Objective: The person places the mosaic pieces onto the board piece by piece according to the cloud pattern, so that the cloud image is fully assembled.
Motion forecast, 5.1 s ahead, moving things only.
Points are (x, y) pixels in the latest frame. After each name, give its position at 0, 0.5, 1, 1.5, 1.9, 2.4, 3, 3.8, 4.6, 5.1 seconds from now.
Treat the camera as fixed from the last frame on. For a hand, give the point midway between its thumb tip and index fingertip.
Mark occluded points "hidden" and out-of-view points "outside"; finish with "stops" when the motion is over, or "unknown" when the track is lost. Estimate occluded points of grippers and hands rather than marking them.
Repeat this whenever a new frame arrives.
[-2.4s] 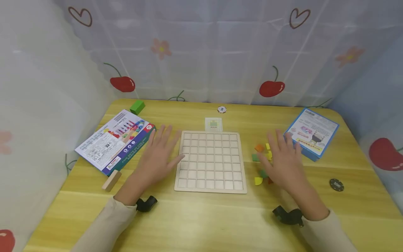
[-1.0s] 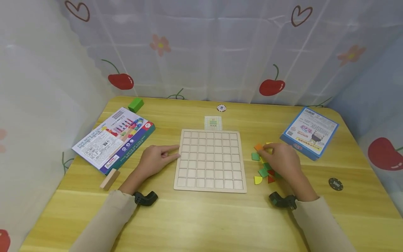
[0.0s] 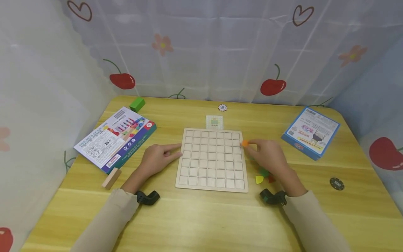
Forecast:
orange square mosaic tile: (245, 143) (220, 141) (213, 140) stops
yellow quarter-circle mosaic tile: (271, 145) (271, 145) (271, 145) (271, 145) (271, 145) (271, 145) (271, 145) (271, 145) (263, 144) (261, 144)
right hand: (247, 145) (223, 142) (216, 141) (217, 139) (217, 140) (217, 139) (242, 143) (276, 144) (267, 143) (264, 144)

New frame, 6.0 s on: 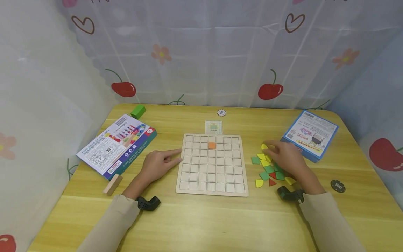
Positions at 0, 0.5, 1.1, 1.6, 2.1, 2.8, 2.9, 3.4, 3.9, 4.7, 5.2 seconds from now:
yellow quarter-circle mosaic tile: (264, 146) (262, 146) (234, 144) (212, 144) (213, 142) (217, 143) (218, 144) stops
right hand: (265, 147) (265, 147) (236, 146) (214, 145) (214, 143) (220, 145) (221, 146) (221, 148) (222, 147) (260, 151) (272, 159)

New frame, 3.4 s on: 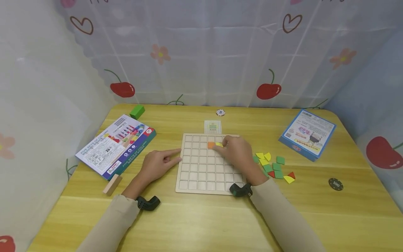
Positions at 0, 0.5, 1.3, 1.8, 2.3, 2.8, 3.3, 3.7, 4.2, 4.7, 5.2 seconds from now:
yellow quarter-circle mosaic tile: (268, 156) (268, 156) (267, 156) (267, 157) (267, 155) (266, 151) (238, 155) (227, 153) stops
right hand: (220, 148) (221, 147) (259, 150) (271, 158) (269, 157) (266, 154) (239, 157) (228, 154) (227, 154) (229, 154) (243, 162)

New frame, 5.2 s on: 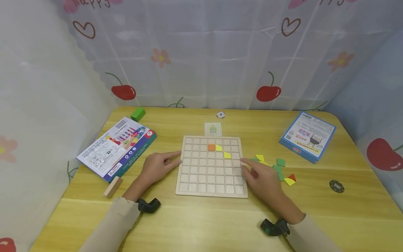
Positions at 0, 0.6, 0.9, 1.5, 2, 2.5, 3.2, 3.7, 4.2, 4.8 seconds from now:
yellow quarter-circle mosaic tile: (290, 181) (289, 180) (288, 180) (277, 186) (276, 189) (278, 187) (276, 186) (244, 178) (229, 161) (228, 162)
right hand: (243, 164) (286, 180) (289, 181) (280, 190) (278, 190) (277, 189) (276, 187) (245, 180) (230, 162) (231, 163)

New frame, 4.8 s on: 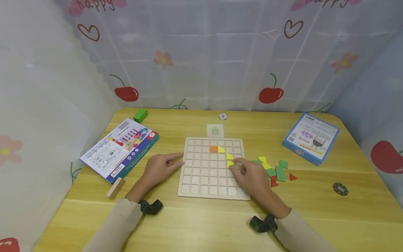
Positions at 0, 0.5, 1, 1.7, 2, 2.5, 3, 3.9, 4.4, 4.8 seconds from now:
yellow quarter-circle mosaic tile: (262, 159) (262, 159) (262, 159) (259, 158) (261, 158) (253, 152) (212, 149) (206, 148) stops
right hand: (233, 164) (234, 162) (263, 154) (261, 159) (262, 159) (253, 155) (214, 151) (207, 149) (224, 137) (247, 150)

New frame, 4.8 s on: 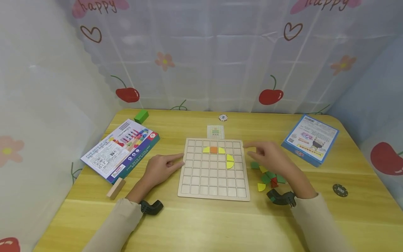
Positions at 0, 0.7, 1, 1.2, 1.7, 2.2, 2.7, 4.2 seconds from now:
yellow quarter-circle mosaic tile: (263, 169) (263, 167) (263, 165) (263, 164) (244, 157) (206, 158) (198, 156) (198, 157)
right hand: (247, 151) (265, 170) (265, 165) (265, 165) (247, 159) (208, 157) (200, 155) (242, 167)

